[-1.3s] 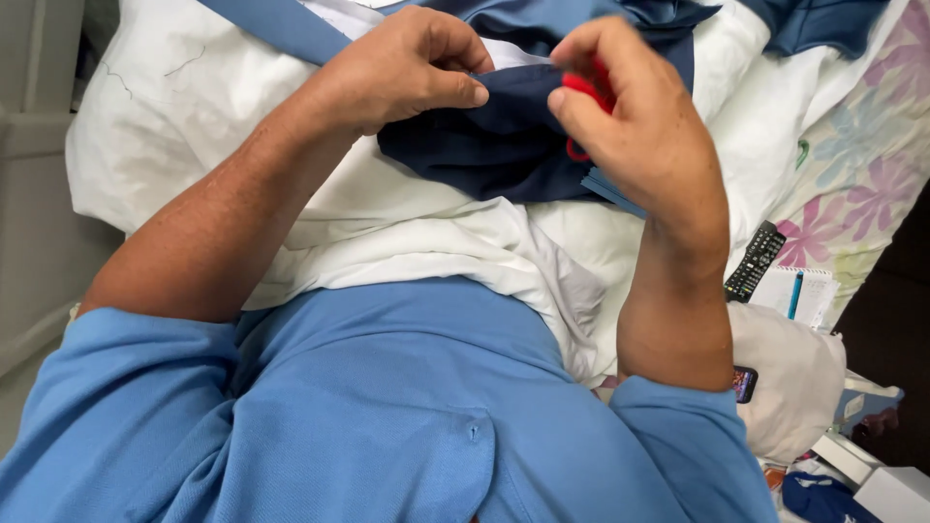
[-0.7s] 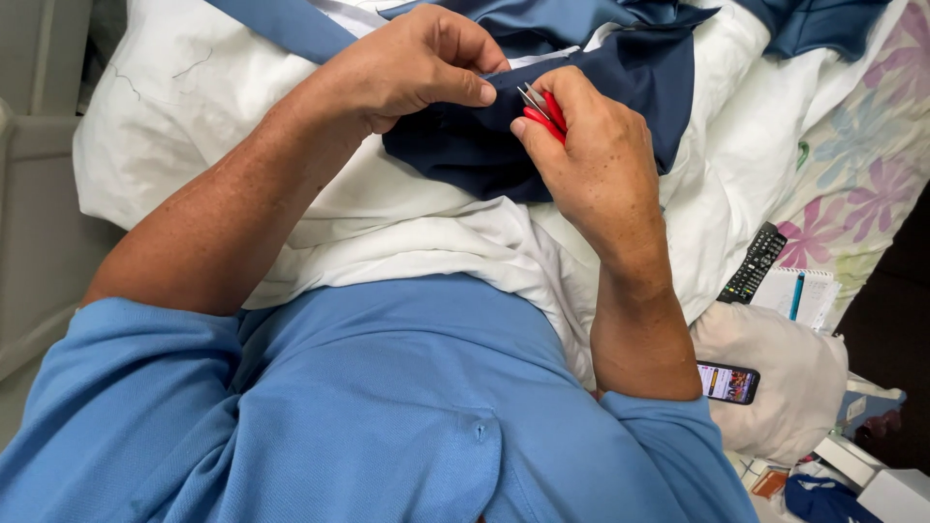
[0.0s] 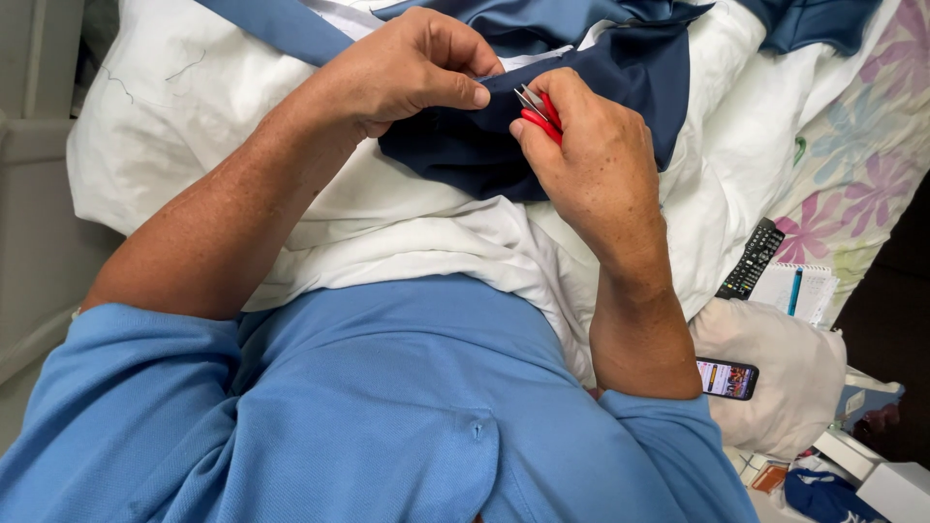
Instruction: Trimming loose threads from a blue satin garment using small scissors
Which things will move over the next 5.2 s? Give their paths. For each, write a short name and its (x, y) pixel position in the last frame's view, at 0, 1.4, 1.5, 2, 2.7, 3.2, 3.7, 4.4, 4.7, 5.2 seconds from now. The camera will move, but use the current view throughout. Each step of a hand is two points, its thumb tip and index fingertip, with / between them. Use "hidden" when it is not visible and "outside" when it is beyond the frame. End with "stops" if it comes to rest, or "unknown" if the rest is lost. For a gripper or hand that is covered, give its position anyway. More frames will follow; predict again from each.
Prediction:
left hand: (485, 100)/(501, 91) (491, 103)/(504, 101) (488, 104)/(500, 103) (480, 102)/(500, 105) (482, 107)/(515, 98) (482, 108)/(517, 101) (483, 108)/(516, 99) (481, 111)/(514, 104) (483, 109)/(517, 104) (492, 104)/(508, 100)
right hand: (522, 123)/(540, 115) (516, 125)/(536, 85) (507, 132)/(531, 89) (526, 118)/(553, 79) (538, 126)/(547, 111) (533, 128)/(545, 112) (534, 126)/(546, 111) (521, 121)/(542, 69) (529, 115)/(538, 44) (521, 101)/(528, 84)

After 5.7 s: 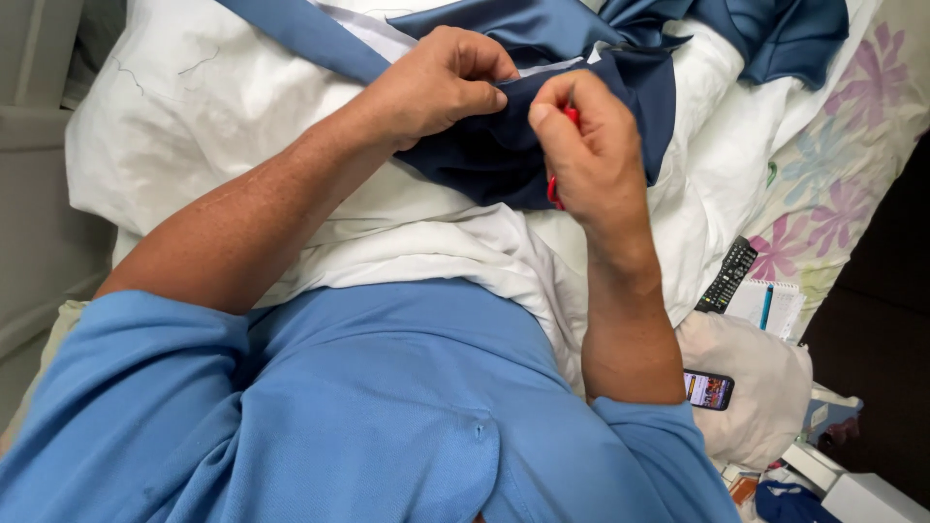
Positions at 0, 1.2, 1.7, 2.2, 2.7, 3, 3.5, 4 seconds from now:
red-handled thread snips: (567, 119) (605, 80) (591, 86) (588, 130) (548, 130) stops
blue satin garment with white lining: (511, 125) (532, 137) (517, 134) (516, 128) (508, 133) stops
left hand: (503, 101)/(514, 100) (454, 109)/(506, 104) (498, 105)/(499, 96) stops
right hand: (541, 106)/(540, 122) (579, 99)/(553, 83) (571, 86)/(554, 74) (560, 134)/(573, 96) (536, 136)/(555, 123) (536, 136)/(554, 123) (535, 135)/(554, 122) (531, 130)/(550, 119)

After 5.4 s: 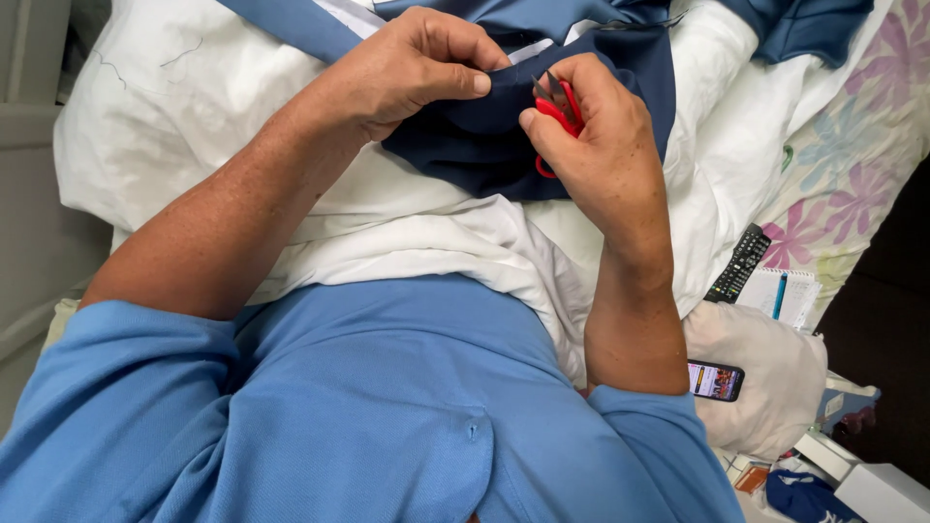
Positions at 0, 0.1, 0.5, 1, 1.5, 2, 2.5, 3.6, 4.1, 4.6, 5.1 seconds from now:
red-handled thread snips: (557, 108) (556, 111) (552, 118) (551, 120) (550, 120) (545, 114) (546, 115) (595, 109) (595, 115) (560, 141) (555, 140)
blue satin garment with white lining: (501, 113) (500, 115) (499, 117) (500, 119) (501, 120) (496, 123) (491, 126) (521, 138) (519, 137) (508, 135) (506, 134)
left hand: (492, 89)/(507, 79) (490, 93)/(507, 83) (490, 97)/(511, 89) (490, 98)/(513, 91) (490, 97)/(512, 92) (491, 100)/(513, 95) (484, 100)/(512, 98) (453, 106)/(506, 108) (502, 114)/(506, 115) (501, 105)/(516, 109) (500, 104)/(519, 107)
right hand: (536, 118)/(550, 108) (539, 119)/(555, 110) (542, 126)/(552, 108) (544, 128)/(552, 111) (543, 127)/(554, 107) (530, 123)/(553, 95) (521, 127)/(547, 90) (567, 114)/(578, 76) (571, 115)/(581, 83) (544, 150)/(557, 121) (542, 149)/(554, 124)

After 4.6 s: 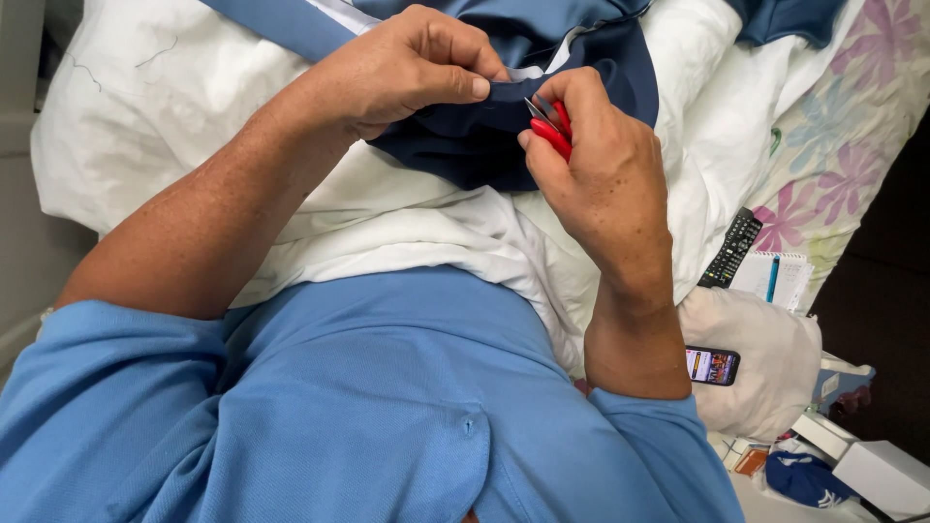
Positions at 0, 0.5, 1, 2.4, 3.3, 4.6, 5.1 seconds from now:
red-handled thread snips: (551, 128) (545, 127) (543, 127) (533, 116) (538, 124) hidden hidden
blue satin garment with white lining: (497, 123) (494, 123) (494, 123) (491, 123) (484, 111) (495, 70) (489, 74)
left hand: (488, 92)/(505, 97) (488, 91)/(507, 94) (492, 92)/(509, 95) (490, 94)/(511, 96) (498, 65)/(516, 65) (470, 46)/(479, 50) (418, 62)/(438, 63)
right hand: (534, 138)/(546, 108) (532, 137)/(543, 111) (532, 135)/(544, 109) (534, 130)/(547, 52) (510, 93)/(514, 107) unknown

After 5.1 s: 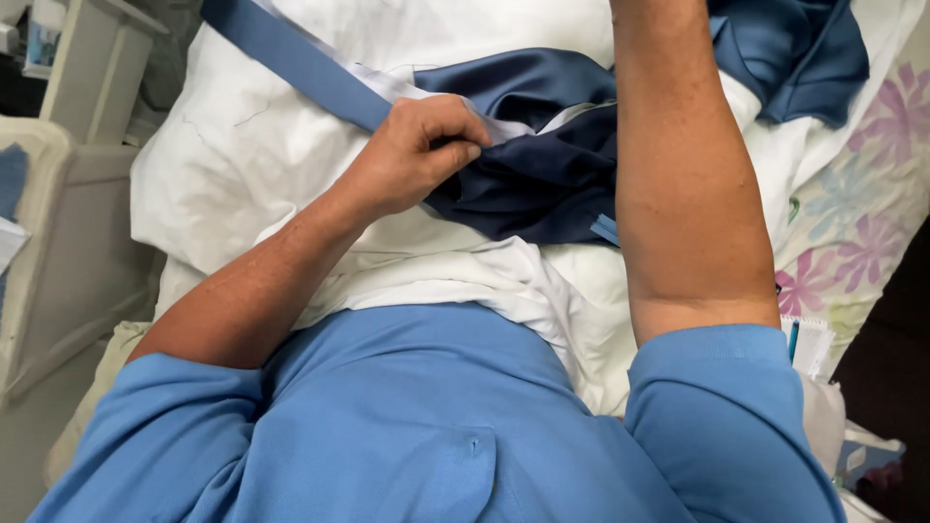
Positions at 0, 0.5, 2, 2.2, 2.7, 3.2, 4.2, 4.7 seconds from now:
red-handled thread snips: hidden (596, 43) (881, 314) (732, 299) (659, 280) (643, 255) (629, 240) (616, 242)
blue satin garment with white lining: (530, 163) (546, 183) (600, 230) (570, 249) (550, 252) (545, 259) (540, 248) (538, 247)
left hand: (469, 149)/(487, 153) (484, 192)/(487, 186) (475, 151)/(504, 143) (452, 203)/(469, 199) (500, 239)/(497, 220) (492, 222)/(492, 217) (511, 222)/(513, 223) (511, 223)/(516, 225)

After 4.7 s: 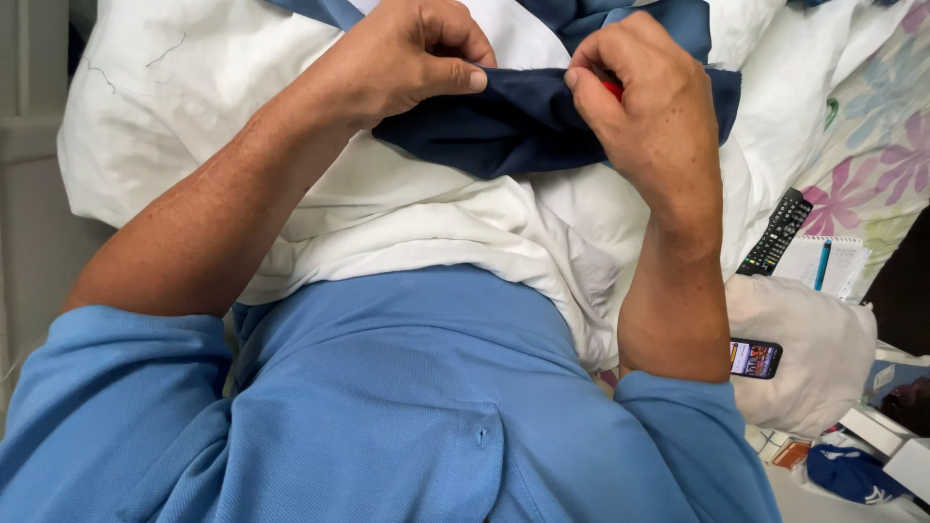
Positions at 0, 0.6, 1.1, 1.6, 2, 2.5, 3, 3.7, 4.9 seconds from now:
red-handled thread snips: (609, 86) (566, 112) (524, 111) (526, 110) (525, 106) (517, 104) (536, 109) (536, 113) (526, 106)
blue satin garment with white lining: (516, 108) (501, 108) (475, 110) (477, 114) (476, 114) (472, 117) (487, 113) (487, 116) (480, 121)
right hand: (580, 70)/(583, 75) (545, 117)/(546, 91) (504, 118)/(520, 96) (503, 118)/(522, 98) (504, 113)/(522, 90) (496, 102)/(512, 78) (518, 116)/(532, 98) (518, 118)/(532, 98) (506, 107)/(519, 88)

